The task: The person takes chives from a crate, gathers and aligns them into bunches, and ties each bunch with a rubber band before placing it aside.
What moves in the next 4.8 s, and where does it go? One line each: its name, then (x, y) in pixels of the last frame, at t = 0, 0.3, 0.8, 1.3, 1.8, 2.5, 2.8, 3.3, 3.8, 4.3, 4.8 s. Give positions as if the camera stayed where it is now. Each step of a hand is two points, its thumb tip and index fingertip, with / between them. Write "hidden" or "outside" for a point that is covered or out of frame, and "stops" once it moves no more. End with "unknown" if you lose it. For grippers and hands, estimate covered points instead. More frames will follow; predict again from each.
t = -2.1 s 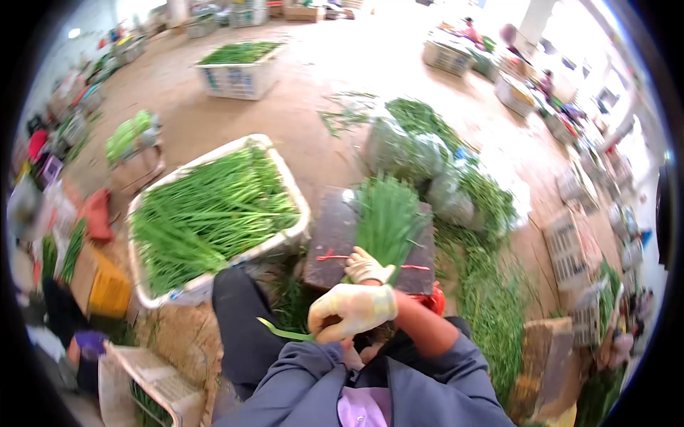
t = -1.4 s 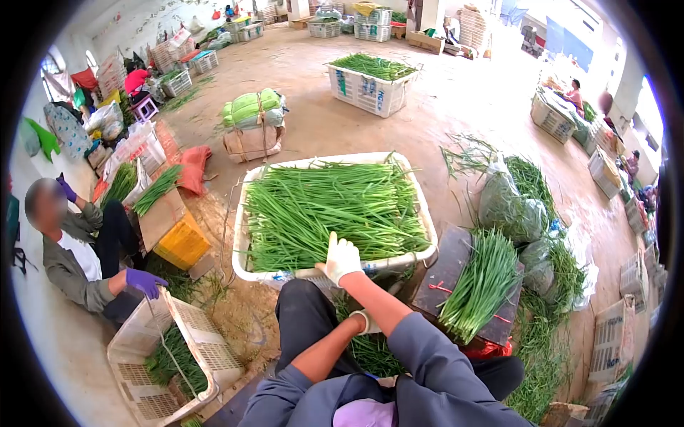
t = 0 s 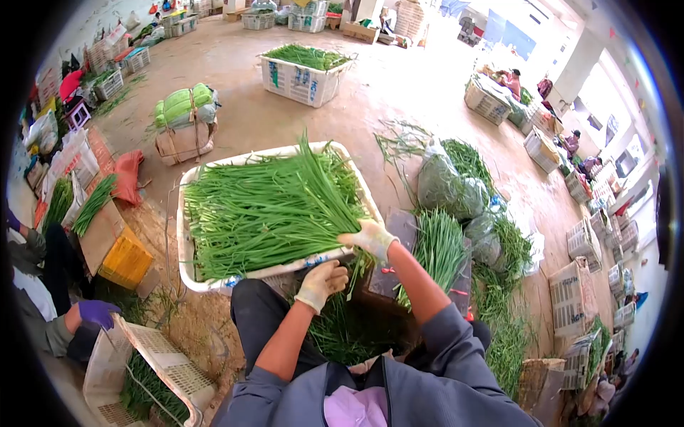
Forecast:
handful of green chives: (326, 197) (332, 261) (341, 272) (351, 285) (396, 292) (462, 285) (401, 259) (345, 289) (346, 291) (310, 287) (314, 287)
left hand: (330, 263)/(337, 264) (309, 257)/(333, 254) (347, 254)/(357, 252) (346, 262)/(352, 259) (368, 316)/(366, 309) (346, 311)/(337, 290) (396, 315)/(401, 294) (344, 280)/(348, 261) (335, 273)/(340, 263) (289, 257)/(295, 244) (294, 256)/(300, 243)
right hand: (340, 240)/(341, 233) (350, 301)/(350, 300) (367, 312)/(374, 291) (371, 343)/(370, 333) (395, 294)/(390, 295) (470, 257)/(454, 282) (399, 258)/(396, 267) (375, 320)/(377, 314) (390, 323)/(390, 319) (395, 317)/(399, 301) (377, 318)/(372, 312)

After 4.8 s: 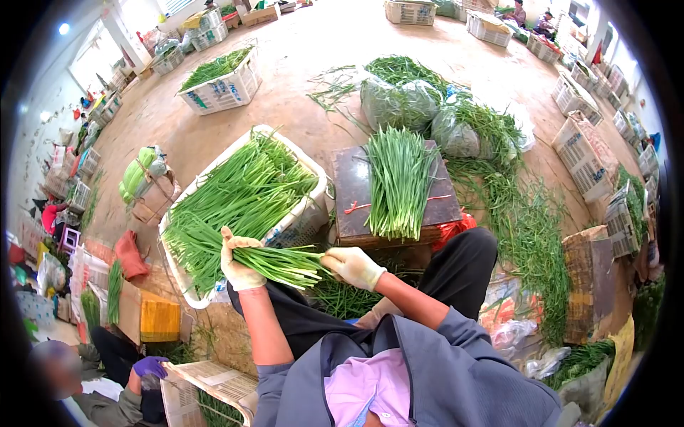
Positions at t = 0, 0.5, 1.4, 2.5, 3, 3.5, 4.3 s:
handful of green chives: (254, 258) (254, 257) (253, 255) (256, 236) (259, 240) (243, 245) (272, 236)
left hand: (223, 241)/(223, 229) (223, 235)/(225, 221) (224, 230)/(228, 215) (249, 223)/(252, 209) (240, 221)/(242, 214) (215, 226)/(218, 221) (247, 224)/(251, 219)
right hand: (324, 263)/(324, 258) (317, 262)/(315, 234) (321, 272)/(313, 253) (315, 244)/(306, 244) (334, 256)/(333, 245) (361, 286)/(358, 277) (317, 250)/(312, 245)

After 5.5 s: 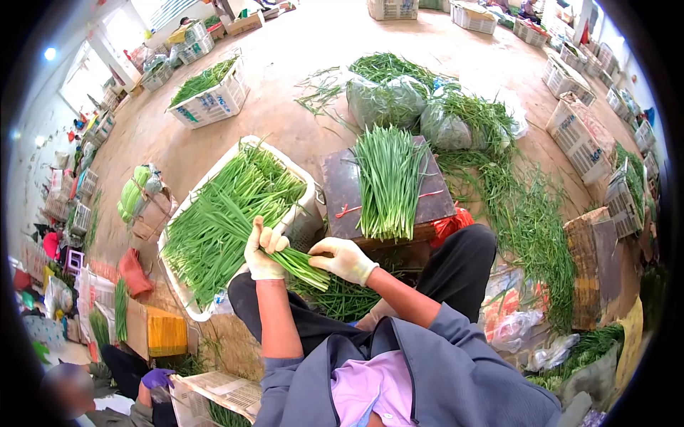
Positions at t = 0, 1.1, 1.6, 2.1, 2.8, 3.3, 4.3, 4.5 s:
handful of green chives: (273, 249) (402, 146) hidden hidden hidden hidden hidden hidden
large bundle of chives: (388, 183) (388, 183) (394, 168) (397, 169) (395, 172) (405, 174) (391, 186) (398, 184)
red tie band: (347, 210) (347, 210) (347, 210) (347, 210) (432, 188) (388, 199) (370, 203) (374, 200)
left hand: (251, 227)/(256, 219) (381, 151)/(366, 153) (411, 200)/(365, 193) (410, 199)/(363, 191) (404, 206)/(363, 192) (392, 214)/(371, 198) (343, 203)/(343, 205) (347, 204)/(344, 208)
right hand: (314, 261)/(314, 252) (404, 198)/(420, 178) (393, 216)/(403, 205) (398, 220)/(405, 208) (426, 193)/(424, 193) (397, 204)/(397, 204) (388, 205)/(388, 205) (396, 202)/(397, 203)

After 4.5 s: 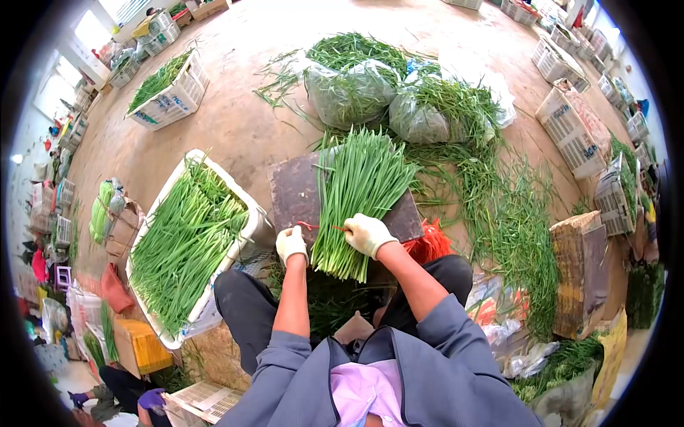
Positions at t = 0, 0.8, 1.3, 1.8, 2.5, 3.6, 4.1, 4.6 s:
large bundle of chives: (354, 203) (358, 198) (358, 197) (357, 194) (352, 198) (314, 208) (328, 178) (297, 216)
red tie band: (324, 227) (305, 246) (290, 247) (287, 252) (269, 301) (237, 324) hidden hidden
left hand: (298, 225)/(297, 228) (331, 220)/(329, 219) (330, 222)/(327, 220) (330, 219)/(329, 217) (309, 226)/(296, 209) (333, 254)/(329, 233) (325, 243)/(318, 217) (323, 244)/(316, 225)
right hand: (347, 232)/(349, 232) (338, 229)/(344, 228) (334, 227)/(341, 227) (332, 224)/(336, 224) (332, 223)/(332, 230) (329, 224)/(326, 222) (320, 235)/(315, 213) (309, 251)/(304, 230)

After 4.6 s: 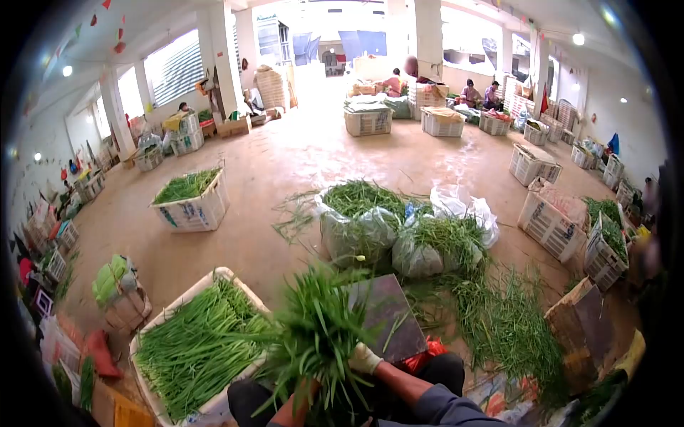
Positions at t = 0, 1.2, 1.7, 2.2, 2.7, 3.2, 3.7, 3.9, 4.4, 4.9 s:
large bundle of chives: (321, 336) (352, 322) (351, 322) (354, 318) (355, 315) (374, 329) (357, 337) (357, 336) (364, 334) (364, 334)
left hand: (343, 360)/(337, 344) (341, 366)/(310, 343) (340, 367)/(312, 341) (349, 367)/(313, 339) (342, 368)/(317, 340) (340, 369)/(323, 343) (303, 358)/(299, 353) (315, 365)/(312, 363) (324, 372)/(321, 367) (324, 370)/(317, 366)
right hand: (333, 364)/(329, 347) (352, 361)/(350, 360) outside/(352, 422) (345, 350)/(348, 343) (345, 352)/(346, 348) (337, 347)/(337, 343) (347, 341)/(346, 345) stops

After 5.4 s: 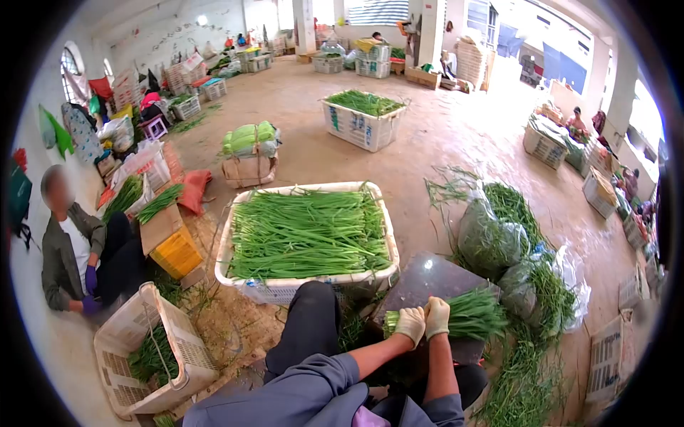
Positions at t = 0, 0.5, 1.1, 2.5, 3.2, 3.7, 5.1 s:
large bundle of chives: (454, 318) (450, 289) (110, 328) outside hidden hidden hidden
red tie band: (426, 315) (417, 317) (178, 362) hidden hidden hidden hidden
left hand: (418, 327)/(416, 309) (423, 330)/(424, 305) (169, 361)/(154, 333) outside (234, 280)/(232, 270) (318, 308)/(321, 305) (332, 266)/(334, 266)
right hand: (432, 299)/(428, 309) (446, 323)/(439, 329) (174, 323)/(181, 260) (237, 297)/(240, 283) (200, 365)/(201, 354) (342, 266)/(335, 241) (335, 219)/(326, 200)

